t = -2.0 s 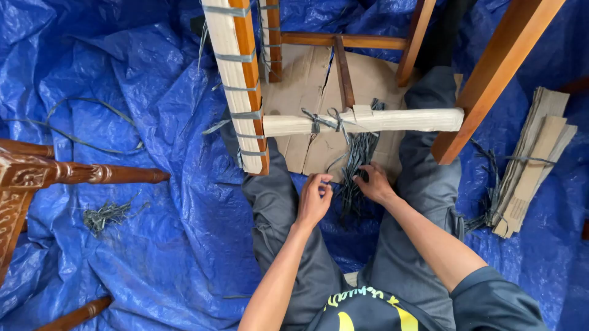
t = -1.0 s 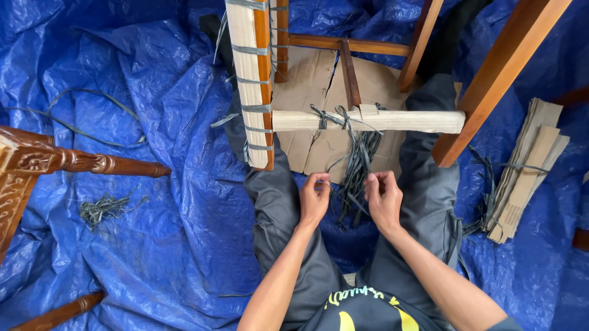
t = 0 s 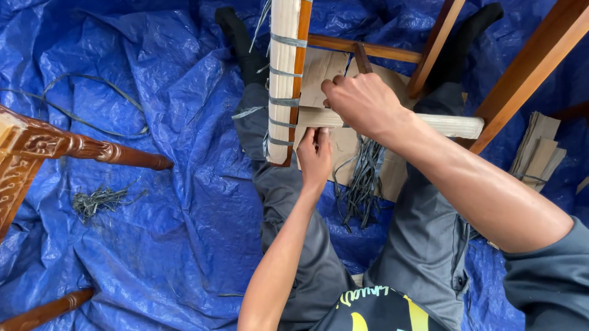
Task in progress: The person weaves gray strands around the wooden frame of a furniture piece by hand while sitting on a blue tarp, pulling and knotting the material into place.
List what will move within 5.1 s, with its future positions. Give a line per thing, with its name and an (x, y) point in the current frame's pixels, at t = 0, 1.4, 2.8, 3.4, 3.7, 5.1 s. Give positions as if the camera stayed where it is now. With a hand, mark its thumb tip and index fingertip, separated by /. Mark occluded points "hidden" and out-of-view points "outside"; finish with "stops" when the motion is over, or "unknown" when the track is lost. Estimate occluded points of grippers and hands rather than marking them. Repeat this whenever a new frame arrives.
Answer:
left hand: (328, 127)/(332, 128) (320, 145)/(315, 150) (308, 121)/(305, 121) (303, 149)/(290, 151) (302, 143)/(287, 136) (316, 118)/(315, 92)
right hand: (333, 101)/(336, 92) (327, 124)/(324, 121) (325, 127)/(325, 122) (331, 82)/(338, 87) (321, 105)/(323, 106) (323, 112)/(319, 116)

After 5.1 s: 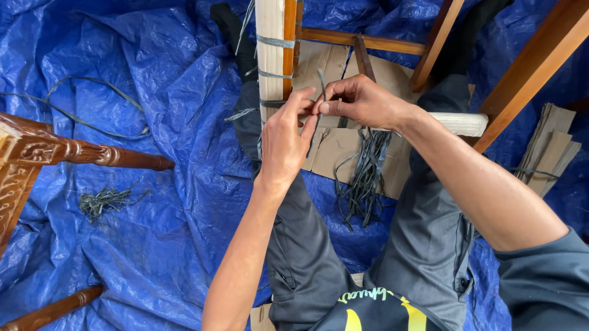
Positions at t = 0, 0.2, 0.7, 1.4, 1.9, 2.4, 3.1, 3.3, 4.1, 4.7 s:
gray plastic strand: (321, 99) (318, 107) (319, 112) (316, 113) (314, 118) (322, 120) stops
gray plastic strand: hidden hidden hidden hidden hidden hidden hidden (375, 174) (382, 156) (397, 112)
left hand: (315, 116)/(312, 89) (315, 114)/(311, 93) (308, 109)/(315, 94) (308, 120)/(302, 121) (305, 132)/(301, 131) (331, 182)/(328, 174) (341, 204)/(339, 197) (341, 203)/(340, 196) (378, 163)/(382, 158) (392, 131)/(395, 110)
right hand: (322, 108)/(319, 113) (323, 114)/(319, 111) (321, 111)/(325, 102) (325, 102)/(328, 99) (326, 91)/(333, 93) (408, 140)/(413, 136) (364, 178)/(368, 171) (369, 179)/(374, 170) (383, 161)/(380, 159) (399, 133)/(391, 137)

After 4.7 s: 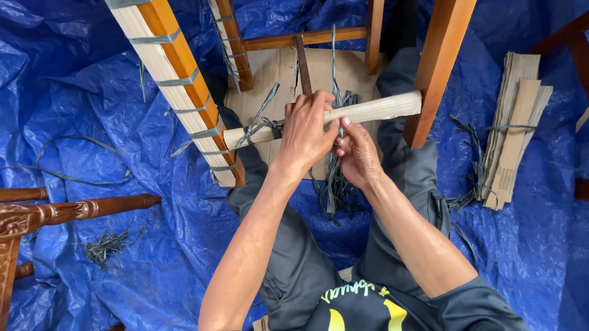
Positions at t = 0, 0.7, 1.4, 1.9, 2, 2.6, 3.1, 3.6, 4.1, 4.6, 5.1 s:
gray plastic strand: (337, 99) (333, 114) (339, 107) (335, 118) (336, 119) (336, 116) (335, 109) (337, 102) (334, 98) (337, 101) (334, 107)
left hand: (335, 121)/(331, 99) (340, 106)/(334, 104) (338, 115)/(339, 108) (335, 103)/(328, 101) (335, 102)/(328, 101) (333, 98)/(334, 98) (337, 101)/(337, 96) (338, 103)/(334, 102) (338, 104)/(338, 94) (328, 114)/(335, 88) (326, 106)/(331, 92)
right hand: (347, 119)/(342, 125) (341, 137)/(335, 143) (329, 59)/(328, 76) (343, 131)/(342, 125) (332, 132)/(334, 118) (342, 146)/(341, 151) (341, 113)/(350, 109) (336, 96)/(347, 94) (328, 107)/(331, 105) (336, 104)/(336, 117) (343, 116)/(343, 101)

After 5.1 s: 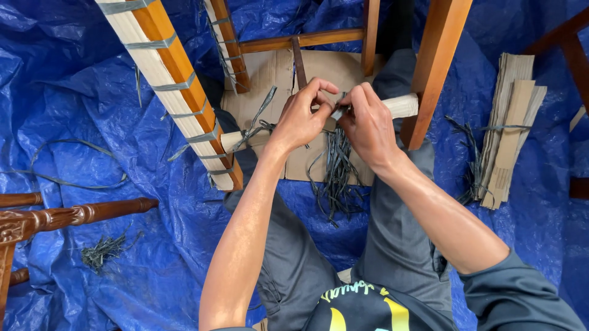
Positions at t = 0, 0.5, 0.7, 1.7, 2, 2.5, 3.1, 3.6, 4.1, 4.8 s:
left hand: (329, 107)/(334, 93) (328, 96)/(328, 96) (318, 92)/(317, 91) (335, 102)/(336, 96) (333, 101)/(333, 96) (323, 91)/(330, 89) (336, 111)/(329, 95) (335, 101)/(342, 98) (337, 107)/(335, 105) (329, 99)/(332, 97)
right hand: (346, 117)/(346, 102) (345, 112)/(346, 107) (341, 136)/(344, 134) (336, 106)/(337, 110) (337, 103)/(345, 110) (341, 103)/(337, 111) (349, 115)/(345, 99) (346, 113)/(351, 105) (347, 112)/(351, 107) (350, 133)/(355, 128)

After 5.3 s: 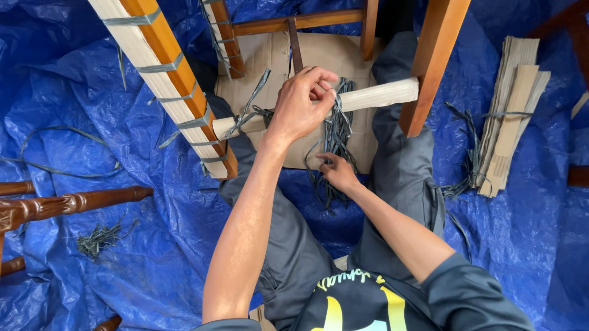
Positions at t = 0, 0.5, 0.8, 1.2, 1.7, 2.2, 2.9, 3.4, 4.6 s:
gray plastic strand: hidden (310, 158) (310, 157) (314, 173) (347, 127) (347, 119) (354, 77) (353, 84) (358, 95)
left hand: (330, 92)/(334, 80) (333, 92)/(338, 83) (344, 97)/(339, 85) (353, 101)/(347, 89) (348, 106)/(343, 96) (356, 89)/(347, 88) (359, 86)/(353, 88) (359, 87)/(357, 86) (354, 80)/(344, 83)
right hand: (320, 165)/(316, 156) (316, 153)/(316, 147) (328, 150)/(326, 148) (312, 153)/(313, 145) (346, 123)/(348, 114) (352, 108)/(352, 106) (353, 116)/(350, 121) (373, 100)/(368, 108) (395, 90)/(383, 95)

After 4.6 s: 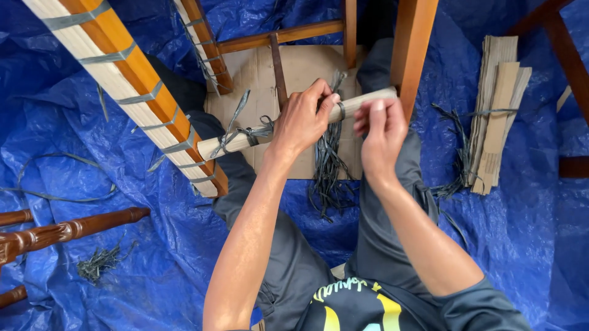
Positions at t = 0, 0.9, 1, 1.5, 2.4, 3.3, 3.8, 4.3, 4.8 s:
gray plastic strand: (341, 109) (339, 110) (338, 110) (338, 111) (336, 95) (336, 95) (329, 101) (333, 106) (333, 100)
left hand: (336, 95)/(327, 98) (329, 89)/(323, 95) (327, 86)/(322, 93) (327, 83)/(321, 92) (338, 95)/(337, 93) (332, 97)/(332, 89) (317, 83)/(325, 77) (330, 107)/(331, 88) (327, 101)/(322, 87)
right hand: (377, 102)/(366, 107) (332, 126)/(327, 128) (334, 135)/(329, 136) (343, 140)/(341, 141) (335, 93)/(339, 96) (336, 91)/(335, 105) (339, 92)/(336, 104) (335, 103)/(341, 109) (339, 107)/(340, 96)

